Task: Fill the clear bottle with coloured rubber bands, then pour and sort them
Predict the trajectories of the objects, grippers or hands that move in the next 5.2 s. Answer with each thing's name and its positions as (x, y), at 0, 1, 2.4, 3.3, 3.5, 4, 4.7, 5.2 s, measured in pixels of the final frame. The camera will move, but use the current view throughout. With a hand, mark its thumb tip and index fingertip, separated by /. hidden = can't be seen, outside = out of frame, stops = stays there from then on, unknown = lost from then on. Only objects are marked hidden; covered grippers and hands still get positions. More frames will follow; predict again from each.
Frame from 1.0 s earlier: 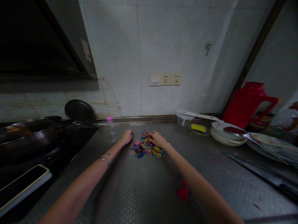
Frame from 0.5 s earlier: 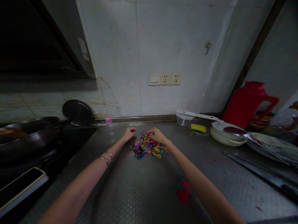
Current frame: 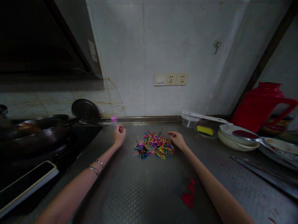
small clear bottle with pink cap: (115, 125) (118, 121) (142, 123) stops
left hand: (124, 129)/(124, 127) (123, 124)/(120, 122) (145, 127)/(143, 123) (146, 130)/(141, 125) (142, 129)/(137, 124) (133, 146)/(134, 146) (135, 157)/(134, 156) (134, 155)/(133, 156)
right hand: (171, 137)/(167, 133) (173, 136)/(170, 135) (173, 137)/(170, 135) (174, 136)/(170, 136) (174, 136)/(171, 135) (174, 136)/(170, 136) (167, 152)/(162, 152) (166, 155)/(163, 156)

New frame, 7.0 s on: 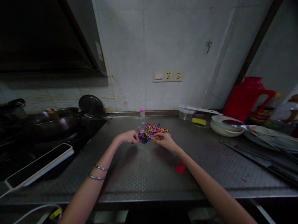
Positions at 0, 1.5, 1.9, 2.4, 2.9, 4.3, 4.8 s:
yellow rubber band: (153, 139) (149, 148) stops
blue rubber band: hidden hidden hidden hidden hidden (157, 141) (160, 148)
left hand: (137, 143)/(138, 145) (134, 143)/(136, 143) (137, 139)/(139, 139) (138, 139)/(140, 139) (137, 138)/(139, 139) (155, 141)/(156, 142) (159, 149)/(160, 149)
right hand: (154, 141)/(152, 138) (161, 139)/(159, 139) (163, 142)/(160, 142) (163, 142)/(160, 143) (160, 140)/(158, 142) (177, 146)/(173, 146) (170, 141)/(165, 140)

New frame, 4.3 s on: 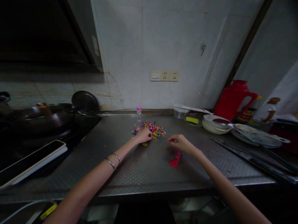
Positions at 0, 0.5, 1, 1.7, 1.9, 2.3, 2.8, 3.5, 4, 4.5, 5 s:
blue rubber band: (153, 138) (155, 145) stops
red rubber band: hidden hidden hidden hidden hidden hidden hidden (159, 136) (165, 145) stops
left hand: (150, 138)/(151, 139) (154, 145)/(155, 146) (141, 137)/(142, 138) (146, 138)/(148, 139) (154, 139)/(154, 140) (154, 137)/(154, 139) (155, 138)/(155, 139) (158, 136)/(159, 137) (163, 145)/(164, 145) (146, 136)/(147, 137) (136, 133)/(137, 134)
right hand: (171, 143)/(168, 142) (165, 138)/(160, 137) (163, 138)/(158, 137) (165, 142)/(160, 140) (171, 144)/(166, 143) (177, 146)/(172, 145) (174, 148)/(169, 147) (175, 144)/(170, 143) (171, 137)/(167, 135) (165, 135)/(163, 133) (168, 138)/(164, 136)

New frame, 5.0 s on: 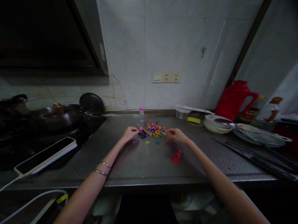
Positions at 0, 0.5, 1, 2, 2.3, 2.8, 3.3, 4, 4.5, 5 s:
left hand: (139, 131)/(140, 132) (137, 131)/(137, 132) (136, 133)/(137, 133) (137, 134)/(138, 134) (139, 134)/(140, 135) (137, 135)/(138, 135) (140, 137)/(140, 137) (140, 133)/(140, 134) (138, 132)/(139, 132) (144, 139)/(145, 140)
right hand: (170, 137)/(166, 134) (172, 141)/(166, 140) (172, 134)/(169, 133) (169, 131)/(168, 133) (166, 132)/(164, 132) (151, 141)/(147, 141) (155, 137)/(152, 137) (159, 135)/(156, 134) (160, 134)/(157, 134) (162, 135)/(158, 134)

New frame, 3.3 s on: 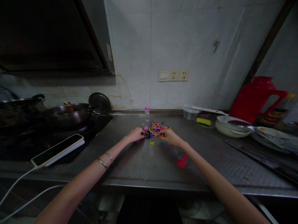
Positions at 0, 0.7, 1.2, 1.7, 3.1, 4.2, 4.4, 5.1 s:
left hand: (145, 137)/(145, 137) (144, 133)/(145, 134) (143, 132)/(144, 132) (149, 140)/(150, 140) (146, 134)/(147, 135) (141, 126)/(143, 127) (141, 126)/(142, 128) (145, 129)/(146, 131)
right hand: (160, 137)/(157, 137) (164, 135)/(161, 135) (165, 135)/(162, 135) (168, 136)/(164, 134) (160, 137)/(158, 138) (163, 133)/(160, 133) (164, 134)/(161, 133) (167, 132)/(164, 132)

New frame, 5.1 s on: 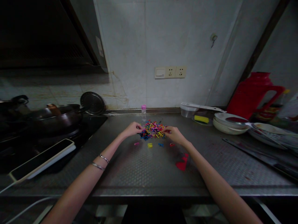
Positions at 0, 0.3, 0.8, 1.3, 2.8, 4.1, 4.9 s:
left hand: (142, 131)/(143, 132) (163, 142)/(164, 143) (168, 146)/(169, 145) (146, 124)/(147, 125) (134, 130)/(135, 130) (140, 124)/(141, 124) (150, 143)/(152, 144)
right hand: (165, 133)/(162, 133) (169, 133)/(165, 132) (172, 133)/(169, 132) (173, 136)/(169, 134) (141, 142)/(136, 142) (167, 132)/(163, 133) (160, 138)/(159, 138)

